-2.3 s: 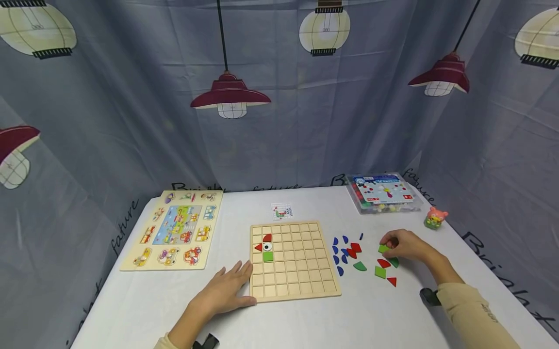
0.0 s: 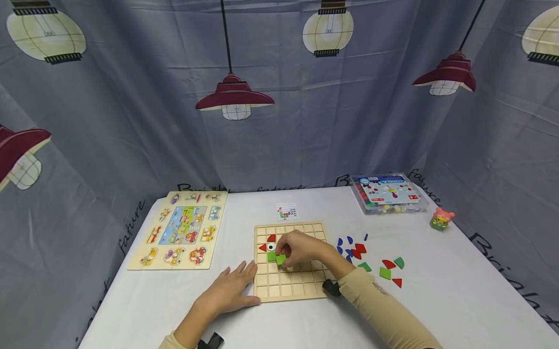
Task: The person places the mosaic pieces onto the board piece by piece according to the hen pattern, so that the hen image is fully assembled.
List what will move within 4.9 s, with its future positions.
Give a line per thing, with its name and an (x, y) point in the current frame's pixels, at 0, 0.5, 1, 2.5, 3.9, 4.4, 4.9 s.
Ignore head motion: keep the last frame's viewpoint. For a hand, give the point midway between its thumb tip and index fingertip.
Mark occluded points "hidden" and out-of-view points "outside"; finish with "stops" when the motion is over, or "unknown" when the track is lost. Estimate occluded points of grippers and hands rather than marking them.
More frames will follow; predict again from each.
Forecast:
light green square tile: (281, 260) (275, 266) stops
right hand: (286, 263) (279, 270) (277, 270) (283, 270) (348, 264) (368, 268) (370, 270)

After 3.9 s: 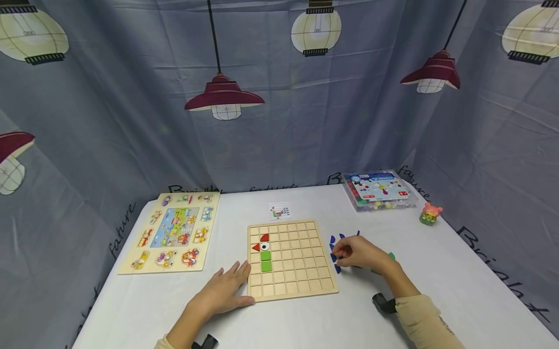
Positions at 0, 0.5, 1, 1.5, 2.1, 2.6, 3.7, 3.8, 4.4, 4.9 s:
dark green quarter-circle tile: (356, 263) (356, 263) (356, 264) (356, 263) (353, 263) (344, 261) (291, 266) (288, 267) (268, 276) (268, 276)
right hand: (341, 261) (360, 264) (363, 266) (363, 268) (360, 267) (351, 265) (299, 272) (294, 273) (274, 281) (272, 283)

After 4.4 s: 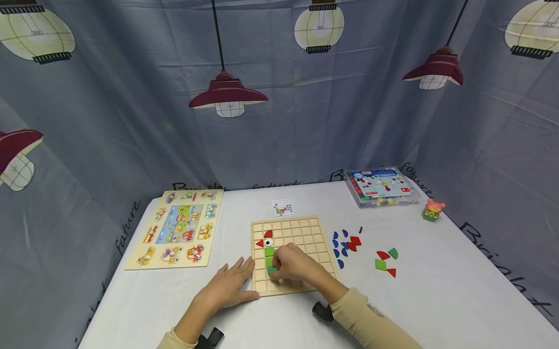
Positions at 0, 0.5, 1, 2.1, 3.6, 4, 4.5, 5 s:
right hand: (278, 277) (276, 279) (276, 277) (290, 269) (385, 266) (388, 269) stops

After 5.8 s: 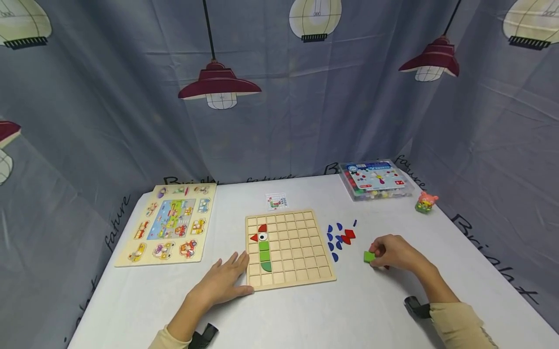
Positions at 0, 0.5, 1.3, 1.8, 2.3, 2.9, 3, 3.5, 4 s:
light green square tile: (369, 257) (347, 254) (299, 258) (283, 264) (278, 266) stops
right hand: (377, 262) (355, 258) (307, 260) (291, 266) (287, 270) (286, 269) (286, 269) (286, 270) (311, 255)

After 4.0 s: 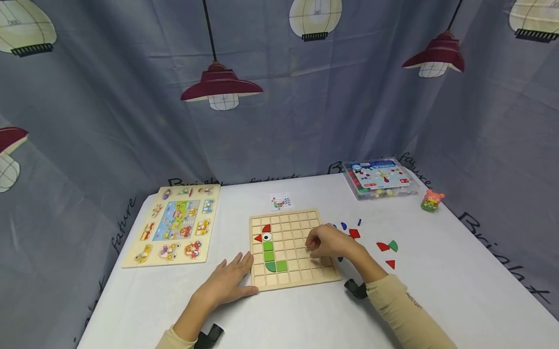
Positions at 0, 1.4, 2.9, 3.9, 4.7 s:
dark green quarter-circle tile: (393, 245) (393, 245) (398, 250) (371, 246) (314, 253)
right hand: (315, 254) (397, 246) (405, 253) (377, 250) (320, 256)

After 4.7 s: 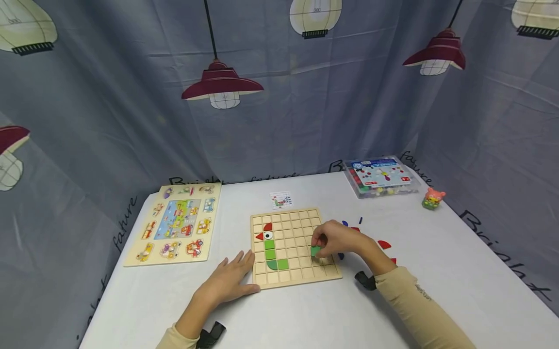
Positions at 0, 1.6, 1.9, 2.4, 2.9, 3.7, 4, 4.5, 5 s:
dark green quarter-circle tile: (315, 251) (292, 262) stops
right hand: (321, 255) (299, 265) (298, 266) (298, 266) (317, 263) (377, 262) (392, 264) (401, 266) (401, 267)

